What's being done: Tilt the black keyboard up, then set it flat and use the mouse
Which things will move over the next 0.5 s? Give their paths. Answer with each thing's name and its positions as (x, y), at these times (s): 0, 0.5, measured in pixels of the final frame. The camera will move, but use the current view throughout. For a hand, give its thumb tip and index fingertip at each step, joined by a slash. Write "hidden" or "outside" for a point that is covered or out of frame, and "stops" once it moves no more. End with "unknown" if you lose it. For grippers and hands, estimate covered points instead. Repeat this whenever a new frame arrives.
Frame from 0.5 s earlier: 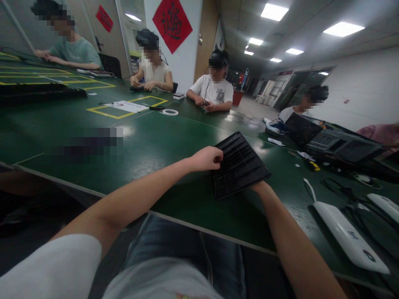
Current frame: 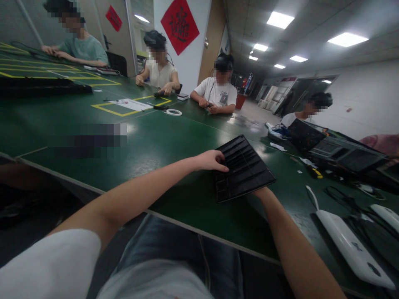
black keyboard: (242, 169) (213, 138)
left hand: (227, 170)/(224, 162) (205, 145)/(204, 144)

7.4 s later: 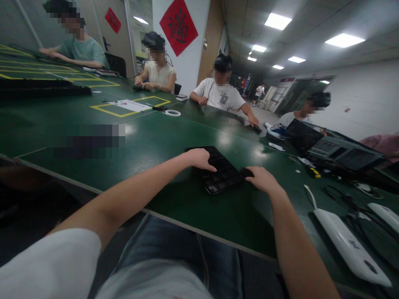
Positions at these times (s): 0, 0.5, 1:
black keyboard: (215, 169) (187, 147) hidden
black mouse: (247, 173) (265, 170) (265, 174)
left hand: (217, 172)/(205, 165) (184, 149)/(179, 145) unknown
right hand: (247, 178)/(245, 172) (263, 174)/(264, 171) (264, 176)/(263, 171)

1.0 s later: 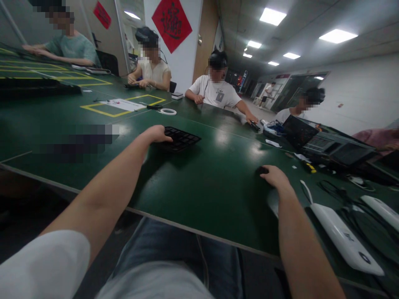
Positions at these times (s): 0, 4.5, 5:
black keyboard: hidden (234, 165) (210, 133)
black mouse: (262, 171) hidden (251, 165)
right hand: (261, 174)/(260, 169) (231, 161)/(224, 154) (248, 169)/(256, 149)

